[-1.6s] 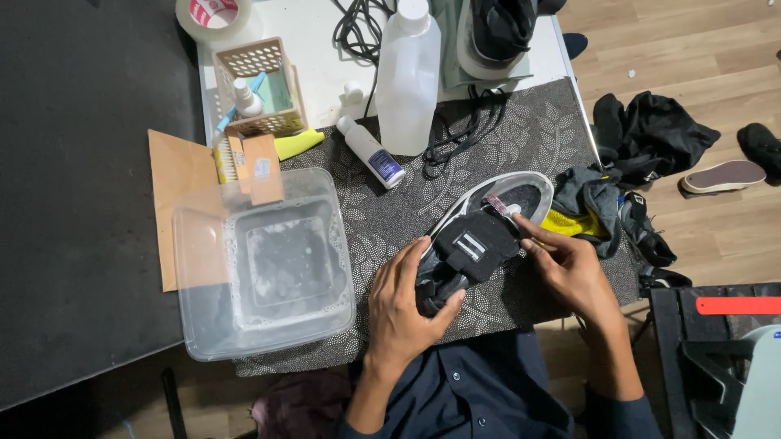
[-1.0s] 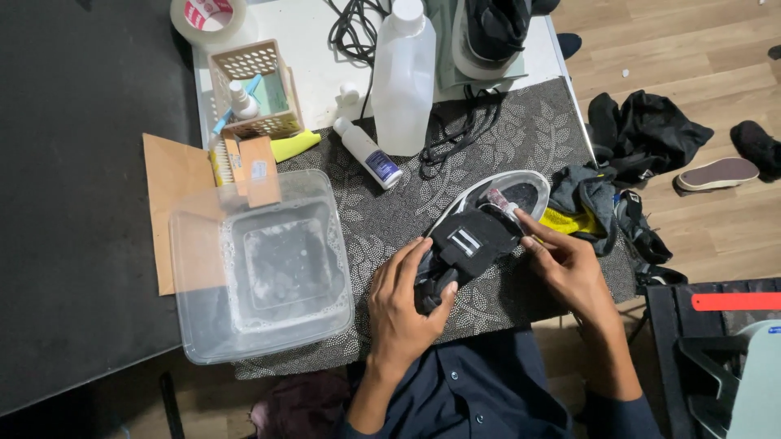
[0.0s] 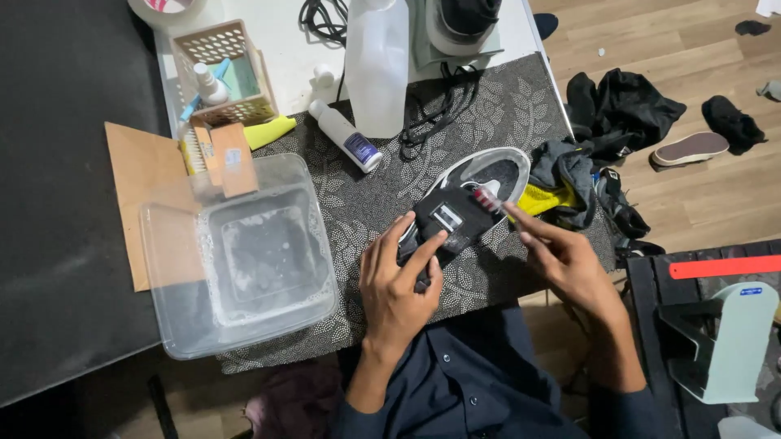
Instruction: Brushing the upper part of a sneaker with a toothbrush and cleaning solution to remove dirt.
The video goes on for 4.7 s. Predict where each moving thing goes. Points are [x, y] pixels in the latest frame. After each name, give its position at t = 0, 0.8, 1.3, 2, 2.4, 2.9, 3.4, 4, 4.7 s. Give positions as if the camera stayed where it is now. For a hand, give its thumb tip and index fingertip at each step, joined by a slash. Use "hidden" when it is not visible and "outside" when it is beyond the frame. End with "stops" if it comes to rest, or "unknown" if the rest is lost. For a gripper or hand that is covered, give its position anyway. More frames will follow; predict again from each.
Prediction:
red and white toothbrush: [505, 211] [496, 220] [506, 220] [508, 222] [486, 223] [484, 204] [484, 214] [505, 218] [472, 249]
left hand: [431, 259]/[446, 235] [430, 260]/[447, 253] [427, 260]/[444, 255] [422, 255]/[442, 253] [427, 259]/[444, 255] [429, 260]/[444, 255] [429, 260]/[445, 257] [428, 260]/[444, 256] [447, 274]/[442, 250]
right hand: [519, 236]/[504, 204] [512, 248]/[496, 225] [518, 249]/[502, 229] [525, 247]/[511, 219] [500, 250]/[482, 224] [494, 232]/[481, 208] [496, 242]/[479, 219] [520, 250]/[499, 227] [505, 277]/[514, 208]

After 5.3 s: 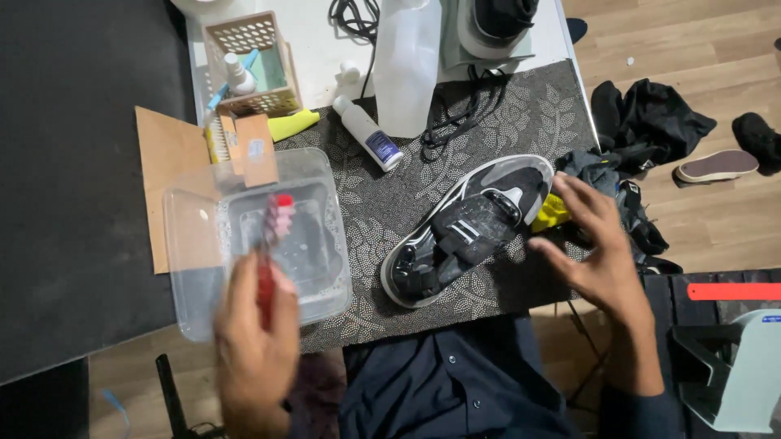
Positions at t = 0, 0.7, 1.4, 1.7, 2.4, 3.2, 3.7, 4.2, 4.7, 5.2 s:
black and grey sneaker: [466, 230] [461, 216] [457, 208] [456, 208] [446, 224] stops
red and white toothbrush: [269, 254] [276, 243] [239, 241] [238, 246] [454, 236] [443, 231] [464, 244] [470, 252] [480, 264] [434, 246]
left hand: [280, 280]/[280, 268] [268, 270]/[266, 245] [241, 277]/[221, 244] [234, 275]/[220, 257] [427, 276]/[439, 244] [417, 291]/[440, 240] [442, 299]/[462, 252] [443, 306]/[466, 261] [454, 325]/[476, 270] [416, 303]/[428, 253]
right hand: [532, 247]/[555, 180] [491, 235]/[506, 188] [479, 246]/[495, 199] [523, 215]/[537, 176] [482, 279]/[530, 181] [478, 279]/[497, 194] [478, 278]/[497, 194] [481, 276]/[498, 194] [486, 276]/[498, 195] [479, 279]/[498, 194]

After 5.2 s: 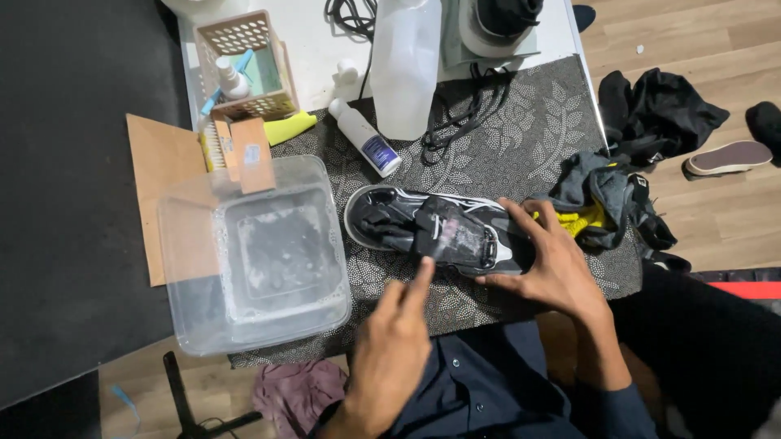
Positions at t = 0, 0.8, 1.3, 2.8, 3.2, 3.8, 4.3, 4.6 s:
red and white toothbrush: [434, 252] [435, 278] [425, 267] [505, 215] [453, 247] [450, 236] [458, 212] [472, 197]
left hand: [416, 310]/[428, 260] [413, 330]/[425, 290] [402, 319]/[416, 279] [462, 284]/[462, 279] [420, 258]/[419, 264] [419, 256]/[411, 253] [419, 255]/[417, 251] [419, 254]/[417, 250]
right hand: [481, 285]/[501, 198] [479, 284]/[500, 198] [480, 283]/[500, 197] [517, 249]/[500, 240] [491, 263]/[458, 246] [481, 252]/[451, 239] [488, 233]/[462, 214] [496, 227]/[473, 212]

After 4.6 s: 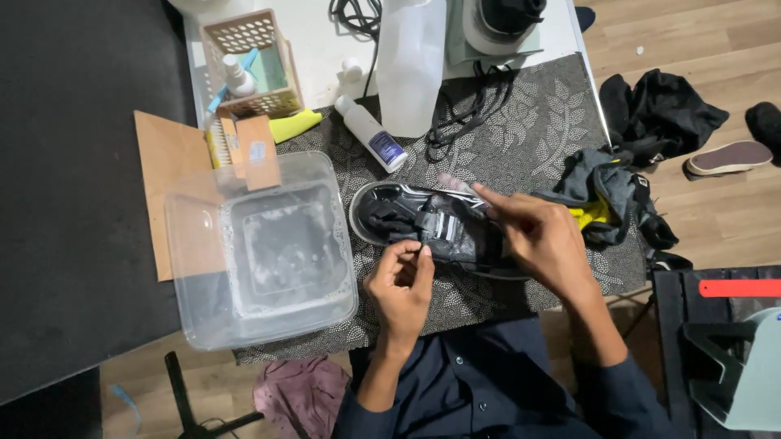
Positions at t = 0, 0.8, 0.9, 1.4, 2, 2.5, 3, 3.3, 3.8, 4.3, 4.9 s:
red and white toothbrush: [476, 195] [506, 224] [505, 237] [526, 243] [541, 234] [572, 230] [525, 220] [558, 257] [556, 264] [566, 248] [533, 274]
right hand: [500, 225]/[477, 210] [552, 243]/[513, 222] [536, 254]/[505, 234] [555, 261]/[540, 263] [562, 251]/[540, 232] [597, 251]/[580, 231] [548, 241]/[526, 214] [581, 273]/[556, 251] [582, 280]/[554, 262] [588, 267]/[570, 244] [555, 291]/[528, 268]

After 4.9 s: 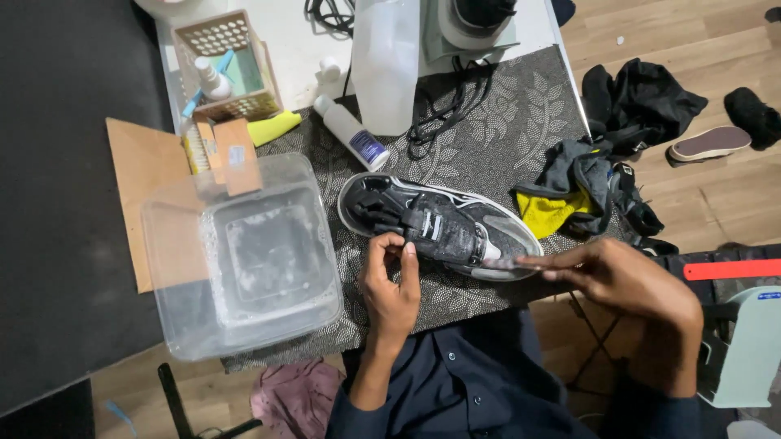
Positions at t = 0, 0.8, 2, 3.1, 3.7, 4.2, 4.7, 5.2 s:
black and grey sneaker: [439, 226] [440, 226] [439, 225] [451, 231] [463, 157] [483, 188] [491, 189] [497, 184]
red and white toothbrush: [522, 265] [525, 226] [508, 223] [555, 235] [561, 135] [577, 111] [581, 175] [516, 233]
left hand: [407, 248]/[405, 245] [409, 246]/[407, 243] [411, 249]/[408, 246] [398, 248]/[384, 181] [403, 216]/[407, 203] [517, 287]/[520, 270] [502, 290]/[482, 273] [537, 300]/[534, 264]
right hand: [544, 280]/[517, 259] [546, 248]/[526, 223] [533, 247]/[510, 218] [561, 246]/[576, 198] [542, 178]/[585, 112] [556, 149]/[551, 171] [555, 184]/[552, 202] [498, 250]/[519, 253]

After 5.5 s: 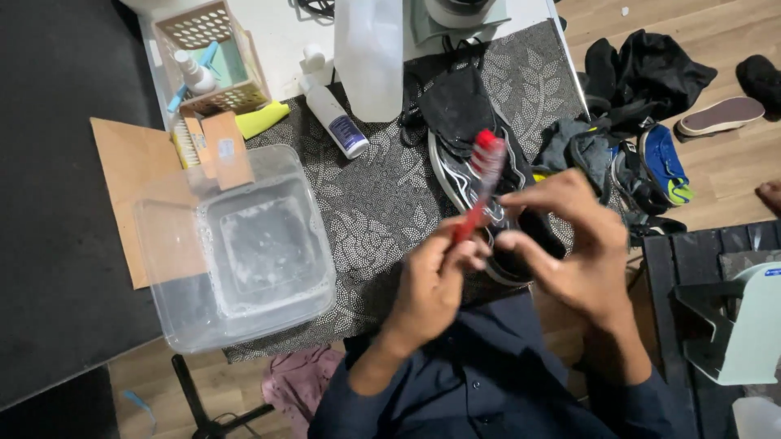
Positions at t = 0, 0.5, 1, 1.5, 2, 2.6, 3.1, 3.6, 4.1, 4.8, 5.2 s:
black and grey sneaker: [486, 174] [487, 181] [484, 186] [471, 202] stops
red and white toothbrush: [480, 199] [463, 243] [483, 270] [417, 219] [449, 241] [400, 205] [464, 258] [437, 218] [453, 217] [456, 222] [460, 233]
left hand: [469, 244]/[481, 227] [440, 274]/[444, 250] [463, 303]/[463, 277] [410, 254]/[399, 232] [434, 277]/[436, 252] [393, 241]/[384, 219] [445, 304]/[444, 272] [414, 261]/[420, 237] [441, 255]/[448, 241] [434, 262]/[439, 235] [444, 272]/[445, 251]
right hand: [494, 236]/[507, 203] [521, 242]/[520, 202] [529, 248]/[519, 196] [523, 254]/[510, 189] [525, 255]/[509, 189] [523, 254]/[511, 189] [528, 255]/[513, 189] [525, 254]/[514, 191] [523, 254]/[511, 190] [523, 243]/[515, 188] [524, 242]/[501, 222]

